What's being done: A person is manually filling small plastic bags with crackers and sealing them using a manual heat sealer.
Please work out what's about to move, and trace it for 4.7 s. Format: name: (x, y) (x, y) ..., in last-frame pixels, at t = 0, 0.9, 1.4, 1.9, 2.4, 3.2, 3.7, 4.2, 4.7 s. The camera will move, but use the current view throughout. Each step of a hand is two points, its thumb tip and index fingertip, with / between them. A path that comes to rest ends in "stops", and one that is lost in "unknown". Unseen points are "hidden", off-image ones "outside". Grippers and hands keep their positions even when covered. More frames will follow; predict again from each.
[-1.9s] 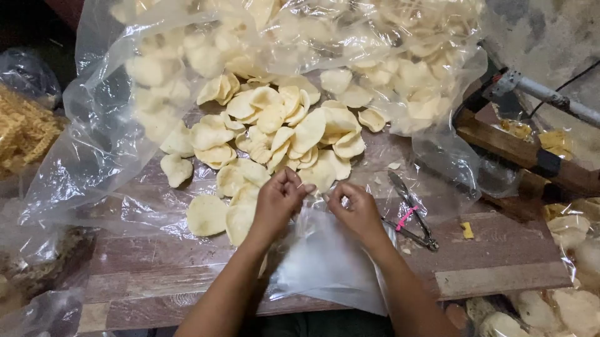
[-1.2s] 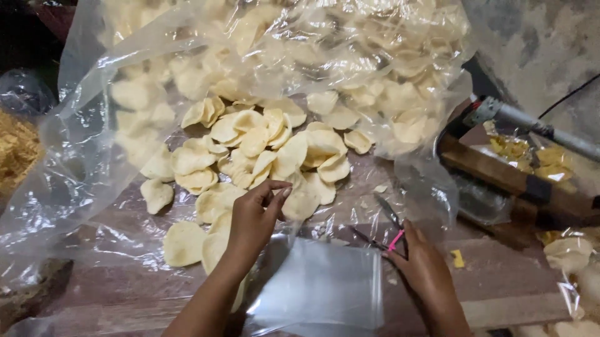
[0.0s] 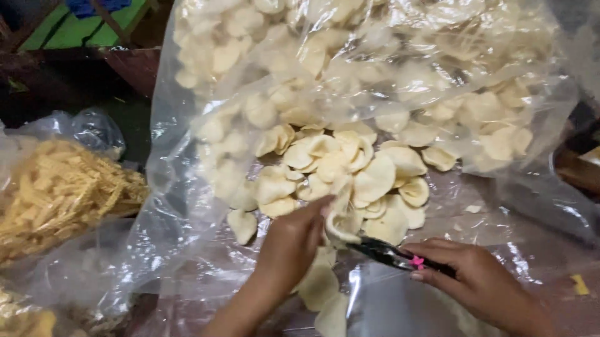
metal tongs with pink band: (396, 256) (458, 214) (457, 269) (443, 260) (486, 230) (471, 237) (482, 209) (493, 267) (493, 267)
small clear plastic bag: (339, 213) (363, 234) (395, 240) (384, 236) (347, 224) (375, 263) (378, 239) (457, 260) (584, 279)
left hand: (323, 218)/(334, 196) (353, 212)/(354, 211) (431, 252)/(435, 234) (388, 214)/(387, 194) (360, 226)/(337, 195) (387, 262)/(369, 256) (364, 228)/(363, 224) (444, 251)/(446, 229) (572, 235)/(583, 227)
right hand: (414, 275)/(401, 249) (478, 233)/(472, 215) (463, 288)/(446, 259) (481, 271)/(465, 246) (501, 245)/(491, 231) (496, 253)/(476, 241) (500, 240)/(497, 216) (501, 235)/(492, 231) outside

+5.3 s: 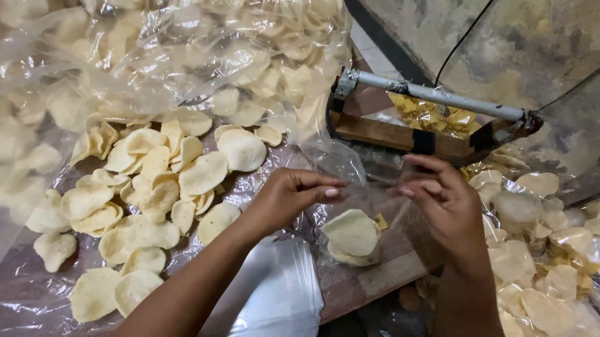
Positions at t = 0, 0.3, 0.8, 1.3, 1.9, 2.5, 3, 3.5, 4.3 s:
small clear plastic bag: (356, 227) (363, 199) (386, 189) (398, 154) (428, 186) (354, 201) (331, 222) (461, 212) hidden
left hand: (342, 195)/(347, 183) (353, 166)/(363, 158) (372, 158)/(380, 154) (385, 98)/(382, 99) (429, 164)/(432, 158) (318, 151)/(323, 149) (338, 200)/(325, 188) (331, 215)/(329, 184) (261, 216)/(274, 206)
right hand: (402, 194)/(407, 159) (420, 177)/(421, 172) (449, 169)/(451, 167) (465, 115)/(463, 118) (486, 144)/(512, 142) (462, 171)/(449, 186) (358, 218)/(349, 188) (483, 235)/(499, 210) (327, 246)/(325, 240)

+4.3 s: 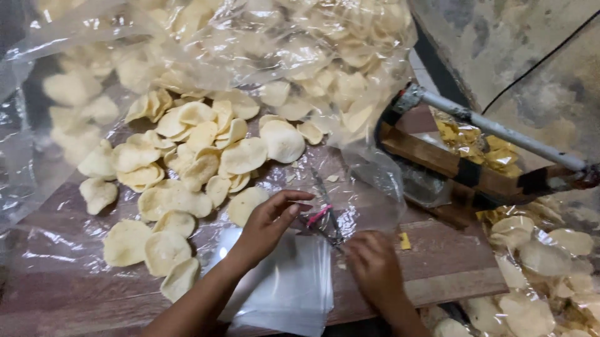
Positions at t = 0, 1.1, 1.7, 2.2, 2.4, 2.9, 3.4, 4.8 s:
metal tongs with pink band: (321, 214) (321, 214) (321, 214) (321, 214) (306, 201) (302, 190) (283, 205) (284, 200)
small clear plastic bag: hidden (183, 258) (169, 219) (259, 235) (204, 232) (184, 209) (194, 197) (193, 193)
left hand: (299, 206)/(311, 199) (159, 277)/(168, 249) (154, 197)/(158, 208) (252, 248)/(256, 215) (195, 207)/(207, 199) (183, 192)/(187, 184) (187, 191)/(192, 180) (186, 184)/(193, 169)
right hand: (348, 250)/(346, 244) (209, 248)/(200, 241) (238, 207)/(248, 190) (276, 213)/(274, 199) (284, 219)/(300, 181) (282, 212)/(312, 166) (277, 221)/(283, 198) (282, 215)/(276, 200)

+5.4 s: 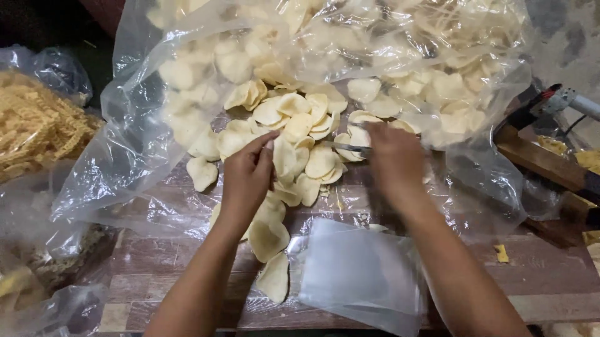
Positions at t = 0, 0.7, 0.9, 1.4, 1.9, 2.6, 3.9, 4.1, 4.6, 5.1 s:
metal tongs with pink band: (356, 147) (357, 196) (387, 185) (393, 199) (399, 210) stops
small clear plastic bag: (284, 168) (288, 168) (293, 170) (349, 182) (366, 230) (470, 235) (535, 237) (532, 236) (572, 200) (577, 192)
left hand: (267, 146)/(277, 134) (327, 190)/(333, 169) (296, 165)/(303, 144) (351, 148)/(363, 139) (391, 232)/(388, 189) (469, 196)/(481, 172) (556, 197)/(572, 173) (550, 204)/(560, 194) (581, 138)/(572, 138) (585, 125)/(573, 125)
right hand: (382, 150)/(371, 130) (361, 219)/(361, 195) (390, 219)/(395, 192) (354, 226)/(370, 187) (405, 200)/(417, 194) (505, 193)/(500, 188) outside (595, 237)/outside outside outside

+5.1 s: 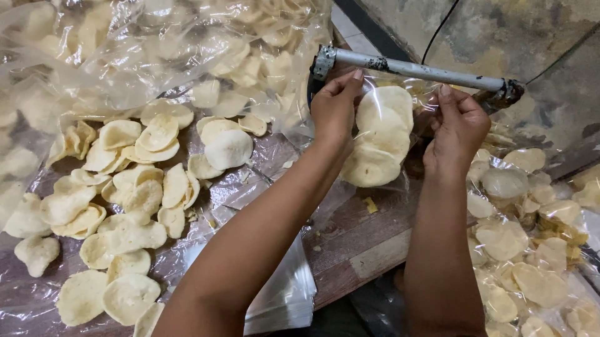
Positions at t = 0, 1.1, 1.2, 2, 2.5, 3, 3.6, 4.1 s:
metal tongs with pink band: (263, 180) (263, 180) (263, 180) (263, 180) (263, 180) (263, 180) (263, 180) (248, 211)
small clear plastic bag: (382, 134) (394, 196) (403, 203) (508, 238) hidden hidden hidden hidden
small clear plastic bag: hidden hidden hidden hidden hidden (242, 274) (209, 279) (144, 265)
left hand: (359, 73)/(358, 74) (356, 145)/(357, 141) (381, 167)/(373, 139) (318, 186)/(329, 180) (229, 240)/(231, 226) (214, 254)/(217, 249) (216, 254)/(208, 257) (114, 263)/(128, 247)
right hand: (445, 86)/(440, 90) (396, 224)/(434, 170) (412, 215)/(440, 183) (553, 231)/(556, 238) (255, 246)/(253, 221) (273, 220)/(259, 218) (193, 291)/(212, 265) (229, 235)/(233, 193)

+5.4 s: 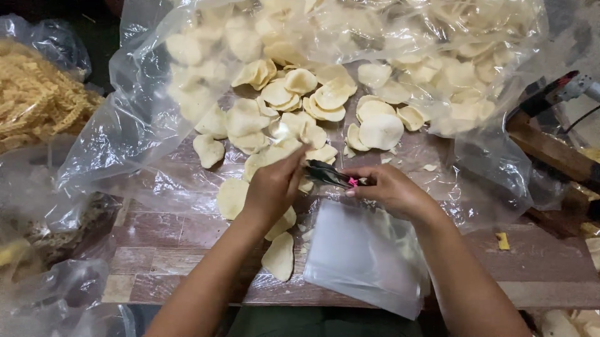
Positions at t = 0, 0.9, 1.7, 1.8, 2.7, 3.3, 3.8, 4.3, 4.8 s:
metal tongs with pink band: (337, 176) (351, 173) (354, 163) (352, 169) (338, 157) (347, 182) (331, 177) (370, 142) (378, 150)
small clear plastic bag: (289, 159) (302, 150) (302, 140) (304, 145) (286, 145) (240, 133) (235, 167) (297, 184) (305, 185)
left hand: (300, 167)/(306, 147) (285, 136)/(290, 121) (278, 126)/(286, 111) (280, 125)/(291, 111) (292, 158)/(269, 99) (230, 126)/(219, 111) (231, 162)/(223, 145) (294, 201)/(289, 156) (304, 203)/(299, 159)
right hand: (349, 200)/(344, 177) (363, 199)/(356, 167) (373, 199)/(368, 164) (368, 192)/(366, 158) (363, 171)/(358, 152) (354, 198)/(352, 175) (329, 193)/(326, 177) (385, 178)/(381, 148) (394, 170)/(385, 139)

